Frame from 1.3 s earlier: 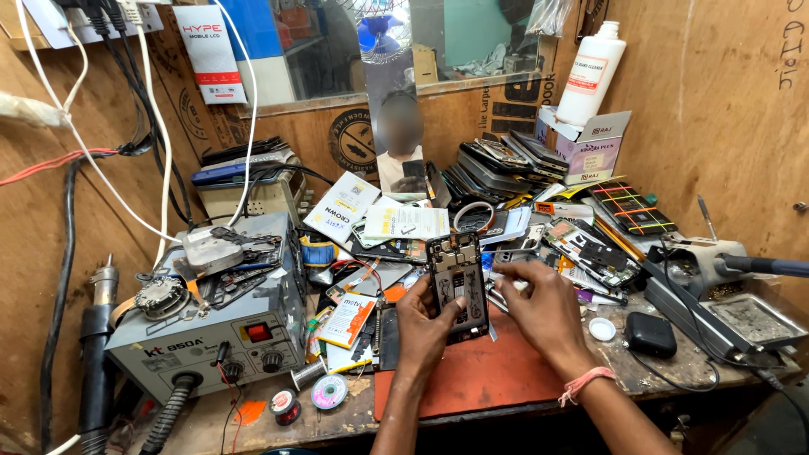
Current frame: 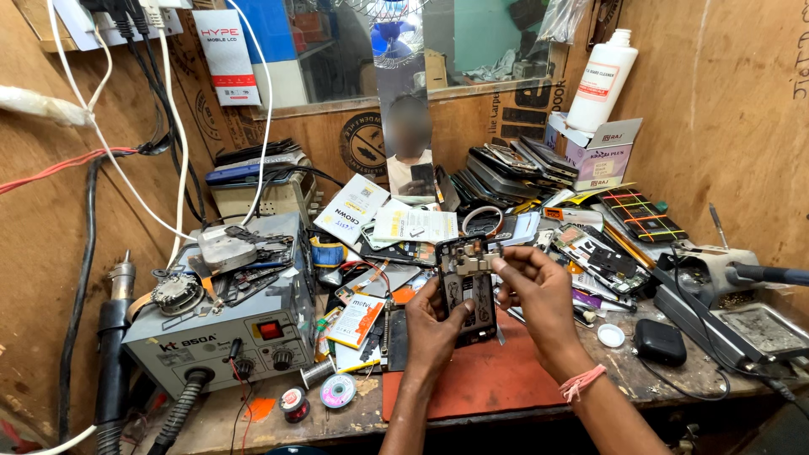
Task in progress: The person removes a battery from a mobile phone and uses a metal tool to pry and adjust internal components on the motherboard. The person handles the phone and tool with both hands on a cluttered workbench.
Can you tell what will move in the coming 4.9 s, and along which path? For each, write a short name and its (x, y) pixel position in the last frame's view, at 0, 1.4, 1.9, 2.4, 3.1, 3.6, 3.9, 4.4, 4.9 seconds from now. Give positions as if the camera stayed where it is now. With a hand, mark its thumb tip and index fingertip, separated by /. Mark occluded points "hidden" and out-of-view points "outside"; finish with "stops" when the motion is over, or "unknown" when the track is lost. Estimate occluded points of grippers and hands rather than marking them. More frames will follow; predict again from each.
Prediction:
opened black smartphone: (466, 292) (417, 286) (437, 296) (431, 294) (430, 295) (433, 295) (434, 295) (445, 297) (447, 296)
small phone motherboard: (469, 263) (490, 285) (478, 307) (477, 307) (479, 307) (470, 318) stops
thin metal pry blade: (499, 332) (499, 332) (499, 332) (499, 332) (499, 332) (499, 332) (494, 327) (485, 318) (490, 293)
left hand: (470, 303)/(462, 279) (412, 287)/(406, 276) (431, 295)/(431, 281) (424, 292)/(421, 279) (422, 295)/(414, 277) (427, 293)/(418, 279) (428, 294)/(420, 277) (437, 297)/(433, 281) (441, 295)/(439, 279)
right hand: (497, 263)/(497, 257) (506, 290)/(511, 284) (488, 308)/(491, 294) (488, 309)/(488, 303) (492, 305)/(488, 298) (511, 300)/(506, 292) (502, 326)/(497, 316) (492, 331)/(503, 330) (504, 303)/(505, 302)

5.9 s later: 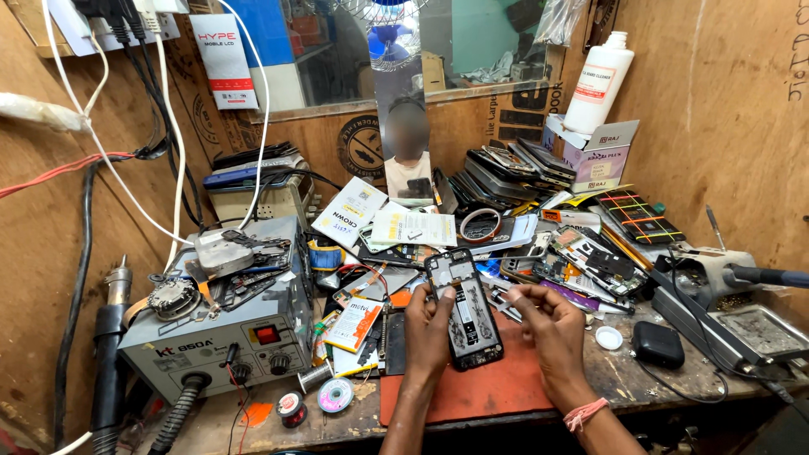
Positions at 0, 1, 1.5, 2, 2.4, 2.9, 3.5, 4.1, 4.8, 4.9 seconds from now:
opened black smartphone: (464, 308) (461, 314) (463, 309) (446, 295) (468, 304) (435, 277) (462, 279) (476, 285) (485, 293) (486, 294)
thin metal pry blade: (503, 293) (499, 298) (498, 297) (492, 296) (490, 302) (487, 310) (491, 300) (472, 309) stops
left hand: (448, 290)/(452, 289) (438, 290)/(445, 293) (453, 303)/(445, 285) (436, 290)/(424, 281) (424, 285)/(441, 304) (422, 300)/(404, 274) (440, 303)/(430, 273) (449, 312)/(449, 283) (453, 314)/(457, 286) (455, 315)/(460, 287)
right hand: (517, 296)/(514, 294) (498, 311)/(497, 287) (500, 308)/(494, 300) (500, 307)/(494, 303) (514, 296)/(508, 289) (496, 320)/(496, 318) (503, 304)/(499, 292) (483, 324)/(478, 306) (490, 322)/(483, 309) (491, 318)/(485, 306)

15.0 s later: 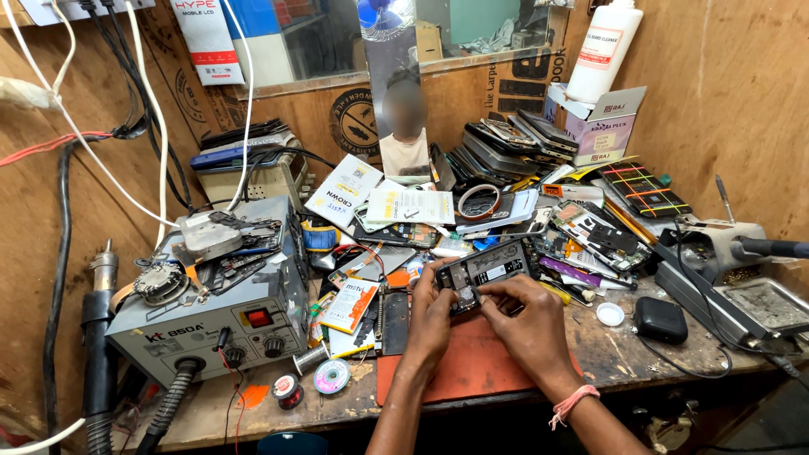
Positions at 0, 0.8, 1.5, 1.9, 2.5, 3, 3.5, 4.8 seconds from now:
opened black smartphone: (485, 277) (486, 275) (498, 289) (503, 287) (492, 278) (457, 263) (461, 267) (447, 262)
thin metal pry blade: (478, 296) (474, 306) (573, 262) (573, 261) (566, 263) (473, 316) (477, 317) (484, 280)
left hand: (453, 289)/(458, 261) (461, 290)/(459, 260) (465, 307)/(470, 298) (472, 310)/(484, 301) (471, 296)/(476, 287) (448, 283)/(427, 270) (452, 288)/(431, 271) (438, 280)/(415, 269)
right hand: (485, 300)/(482, 289) (484, 307)/(486, 301) (576, 271)/(577, 269) (574, 270)/(576, 268) (567, 270)/(568, 271) (484, 316)/(477, 312) (490, 318)/(484, 314) (489, 288)/(486, 273)

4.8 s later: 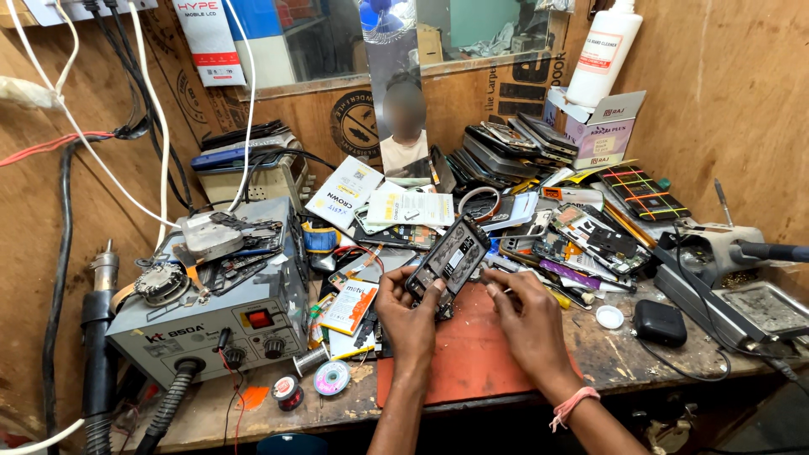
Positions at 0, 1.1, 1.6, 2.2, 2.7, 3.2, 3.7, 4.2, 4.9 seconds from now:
opened black smartphone: (449, 264) (499, 270) (506, 267) (502, 272) (488, 283) (474, 277) (469, 276) (468, 277) (460, 273)
thin metal pry blade: (485, 282) hidden hidden hidden hidden (489, 280) (470, 301) (470, 304) (465, 308)
left hand: (440, 282)/(417, 271) (445, 312)/(444, 275) (448, 314)/(432, 280) (420, 313)/(404, 269) (444, 274)/(451, 270) (442, 278)/(446, 279) (436, 277)/(440, 277) (440, 277)/(441, 277) (433, 276)/(434, 277)
right hand: (490, 290)/(487, 275) (539, 272)/(528, 268) (547, 269)/(536, 268) (543, 270)/(533, 268) (525, 274)/(516, 267) (493, 290)/(491, 277) (477, 307)/(476, 298) (477, 310)/(477, 301) (474, 314)/(466, 299)

